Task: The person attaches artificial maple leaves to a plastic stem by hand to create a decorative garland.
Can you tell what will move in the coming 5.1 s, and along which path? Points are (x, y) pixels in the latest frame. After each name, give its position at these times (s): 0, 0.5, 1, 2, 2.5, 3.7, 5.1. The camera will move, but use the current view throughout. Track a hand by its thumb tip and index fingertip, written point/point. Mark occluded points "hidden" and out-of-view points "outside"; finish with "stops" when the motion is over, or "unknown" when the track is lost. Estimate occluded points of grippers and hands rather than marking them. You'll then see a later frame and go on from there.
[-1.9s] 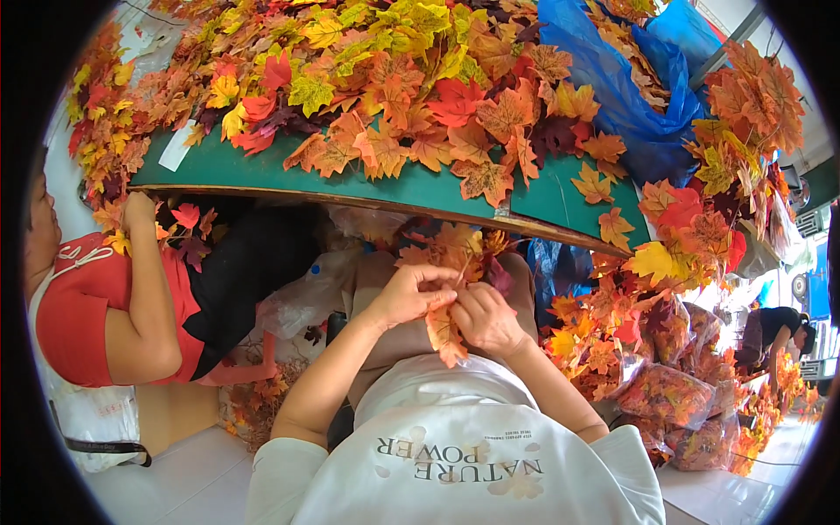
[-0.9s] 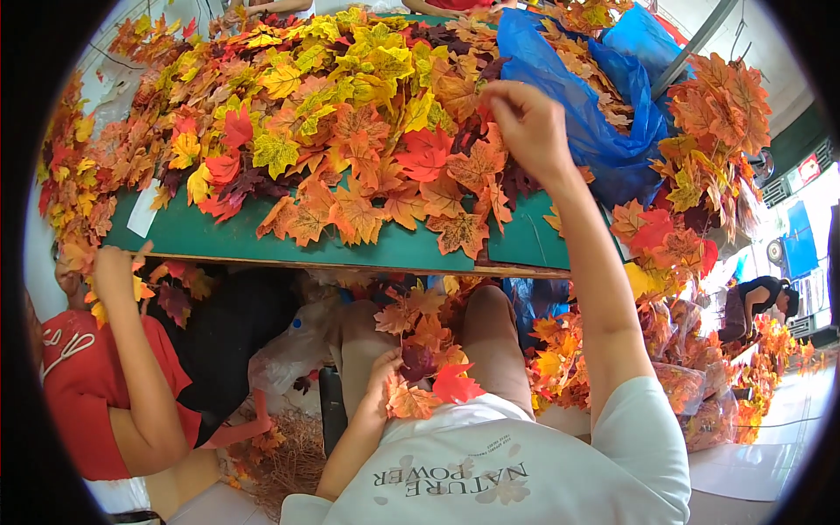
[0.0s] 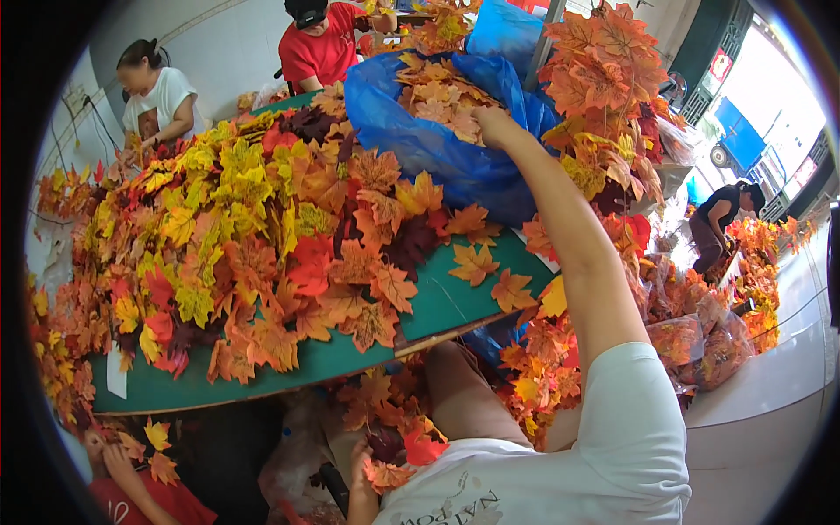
maple leaf garland on brown stem: (394, 433) (393, 426) (403, 433) (415, 454) (418, 452) (416, 448) (408, 430)
light orange leaf sprig: hidden hidden (486, 155) (402, 396) (405, 390) (408, 421) (429, 443)
left hand: (373, 444)/(376, 436) (371, 433)/(373, 425) (381, 428)/(382, 415) (402, 423)/(398, 418) (404, 418)/(401, 414) (403, 422)/(392, 410) (380, 419)/(376, 416)
right hand: (488, 132)/(475, 117) (479, 135)/(475, 132) (499, 173)/(491, 175) (411, 404)/(404, 396) (414, 401)/(410, 399) (415, 420)/(409, 416) (329, 330)/(315, 322)

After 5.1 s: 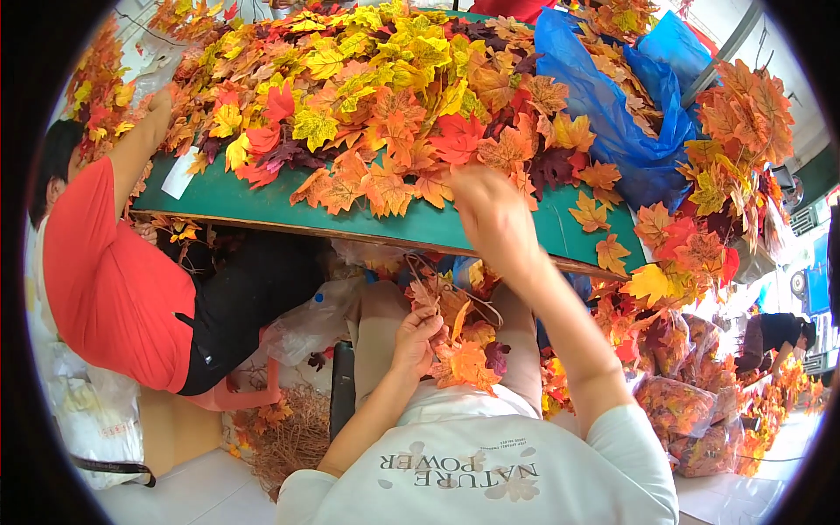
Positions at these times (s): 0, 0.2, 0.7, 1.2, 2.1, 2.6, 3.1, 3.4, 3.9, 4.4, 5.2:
maple leaf garland on brown stem: (457, 339) (459, 335) (452, 338) (462, 351) (472, 357) (470, 354) (475, 353) (472, 347) (464, 342) (435, 335) (438, 329)
yellow-green speckled leaf sprig: (453, 89) (453, 89) (492, 83) (446, 280) (472, 282) (474, 281) (482, 289) (476, 296) (451, 359) (411, 343) (427, 326)
left hand: (437, 315)/(434, 311) (443, 318)/(441, 314) (444, 319)/(445, 315) (452, 313)/(448, 299) (473, 323)/(469, 309) (473, 320)/(469, 305) (474, 325)/(471, 311) (471, 333)/(477, 318) (464, 317)/(467, 315) (420, 312)/(427, 312) (424, 320)/(425, 309)
right hand: (463, 193)/(456, 178) (437, 117)/(429, 108) (532, 81)/(529, 76) (469, 314)/(463, 305) (487, 306)/(482, 303) (484, 306)/(482, 304) (482, 324)/(482, 317) (492, 323)/(487, 315) (479, 343)/(468, 336) (470, 240)/(446, 225) (404, 90)/(411, 88)

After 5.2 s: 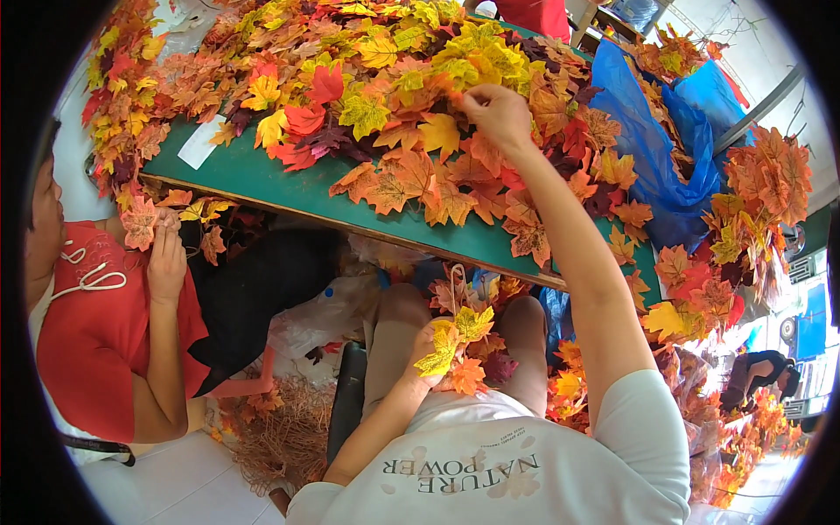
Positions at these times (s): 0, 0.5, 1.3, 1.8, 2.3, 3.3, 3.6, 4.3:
maple leaf garland on brown stem: (465, 341) (469, 344) (466, 340) (479, 344) (486, 351) (490, 343) (506, 361) (519, 372)
yellow-green speckled leaf sprig: (454, 337) (463, 340) (458, 334) (475, 339) (488, 342) (514, 331) (518, 363) (535, 392)
yellow red-tipped leaf sprig: hidden hidden hidden hidden (504, 150) (609, 181) (542, 293) (532, 300)
left hand: (452, 331)/(453, 320) (456, 339)/(460, 323) (448, 335)/(458, 324) (465, 335)/(471, 329) (478, 341)/(481, 338) (496, 324)/(497, 318) (509, 326)/(508, 320) (529, 337)/(527, 331)
right hand: (465, 97)/(471, 95) (460, 146)/(447, 129) (483, 85)/(483, 83) (590, 133)/(592, 151) (544, 137)/(541, 133) (595, 186)/(583, 178) (548, 308)/(548, 300) (548, 325)/(546, 317)

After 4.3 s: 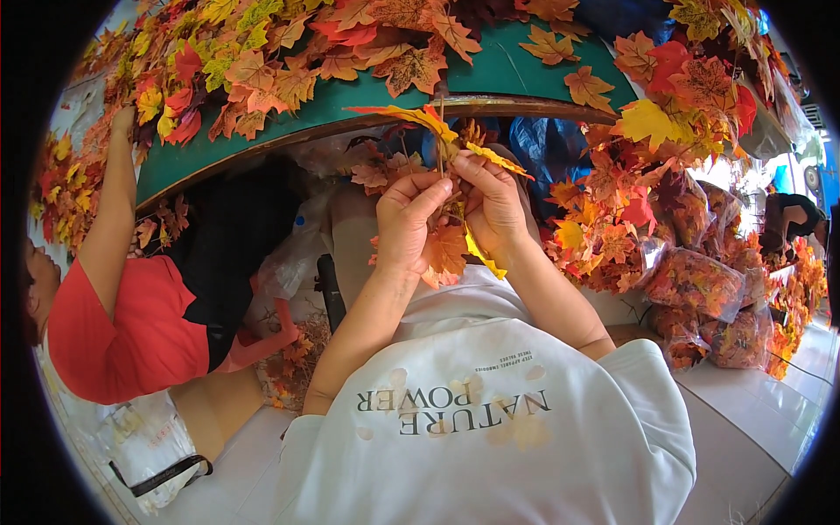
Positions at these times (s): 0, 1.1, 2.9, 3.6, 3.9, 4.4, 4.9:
maple leaf garland on brown stem: (449, 230) (455, 216) (426, 205) (426, 211) (431, 215) (435, 224) (433, 225)
yellow-green speckled leaf sprig: (480, 249) (483, 242) (454, 201) (449, 238) (456, 238) (445, 243) (443, 245)
yellow red-tipped leaf sprig: (444, 138) (443, 172) (439, 175) (417, 223) (430, 223) (404, 229) (405, 231)
orange brown-veined leaf sprig: hidden hidden outside (473, 105) (524, 101) (446, 126) (449, 136)
left hand: (443, 182)/(442, 176) (444, 202)/(448, 176) (415, 185)/(409, 166) (422, 182)/(414, 164) (430, 187)/(424, 172) (433, 181)/(425, 179) (431, 182)/(423, 180)
right hand: (465, 160)/(463, 151) (457, 184)/(457, 189) outside (467, 138)/(464, 133) (487, 132)/(493, 119) (450, 154)/(454, 144) (443, 166)/(447, 157)

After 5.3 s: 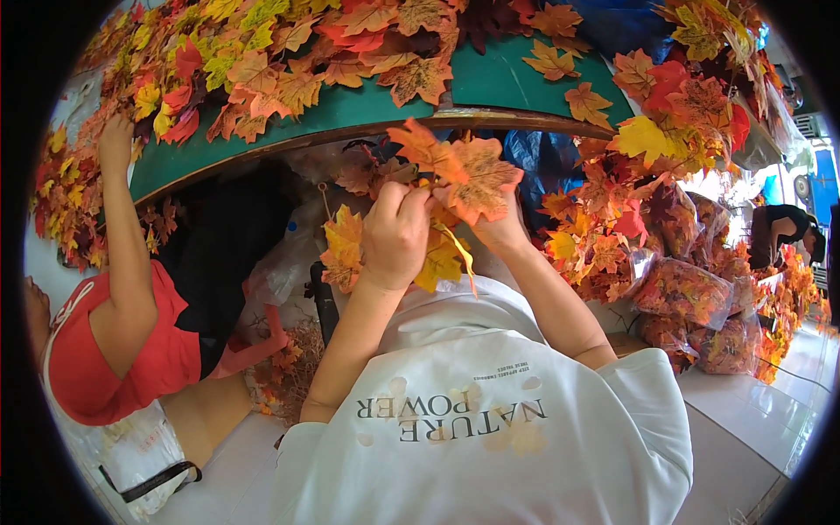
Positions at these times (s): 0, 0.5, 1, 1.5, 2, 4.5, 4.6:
maple leaf garland on brown stem: (430, 236) (405, 229) (392, 230) (403, 242) (403, 267) (409, 247) (409, 247)
yellow-green speckled leaf sprig: (438, 264) (442, 271) (418, 284) (448, 268) hidden hidden hidden
yellow red-tipped leaf sprig: (394, 241) (394, 240) (383, 237) (407, 259) (427, 293) (447, 273) (447, 275)
orange brown-veined leaf sprig: (457, 168) (377, 157) (373, 162) (375, 201) (376, 292) (418, 279) (417, 278)
left hand: (426, 199)/(424, 192) (389, 194)/(392, 196) (377, 208)/(378, 205) (349, 191)/(346, 169) (394, 235)/(395, 235) (392, 209)/(385, 197) (392, 209)/(386, 198)
right hand: (440, 194)/(449, 167) (437, 199)/(427, 183) (444, 180)/(431, 170) (421, 193)/(405, 177) (410, 231)/(390, 210) (410, 196)/(403, 197) (410, 198)/(403, 198)

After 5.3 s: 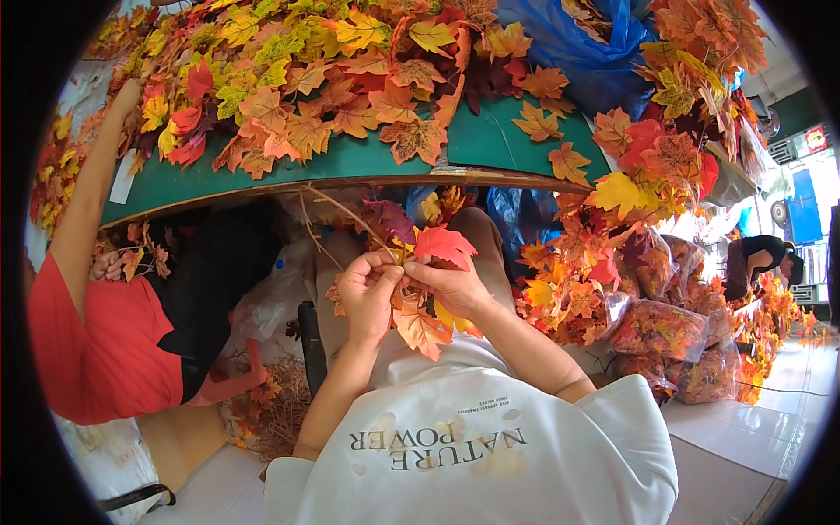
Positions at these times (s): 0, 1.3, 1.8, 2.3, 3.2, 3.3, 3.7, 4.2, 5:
maple leaf garland on brown stem: (417, 295) (426, 283) (409, 294) (411, 301) (411, 303) (411, 303) (411, 300) (415, 299) (401, 274)
yellow red-tipped leaf sprig: (453, 315) (451, 273) (453, 312) (451, 322) (454, 331) (454, 331) (455, 331) (479, 299) (455, 256)
orange brown-veined leaf sprig: (420, 328) (409, 312) (408, 321) (409, 328) (409, 330) (409, 330) (410, 326) hidden hidden
red and purple leaf sprig: (423, 236) (422, 255) hidden hidden hidden hidden hidden hidden (466, 258)
golden orange leaf sprig: (553, 142) (558, 112) (399, 223) (403, 222) (404, 223) (404, 224) (405, 227) (413, 259) (372, 292)
left hand: (398, 264)/(393, 256) (381, 252)/(384, 237) (397, 255)/(392, 240) (405, 257)/(395, 231) (405, 258)/(396, 232) (406, 258)/(397, 232) (405, 256)/(396, 234) (391, 257)/(392, 247) (366, 243)/(377, 244)
right hand: (410, 265)/(414, 260) (570, 120)/(570, 116) (410, 239)/(407, 219) (419, 241)/(415, 230) (423, 242)/(417, 235) (422, 242)/(417, 235) (417, 250)/(416, 242) (411, 276)/(411, 272) (397, 287)/(392, 266)

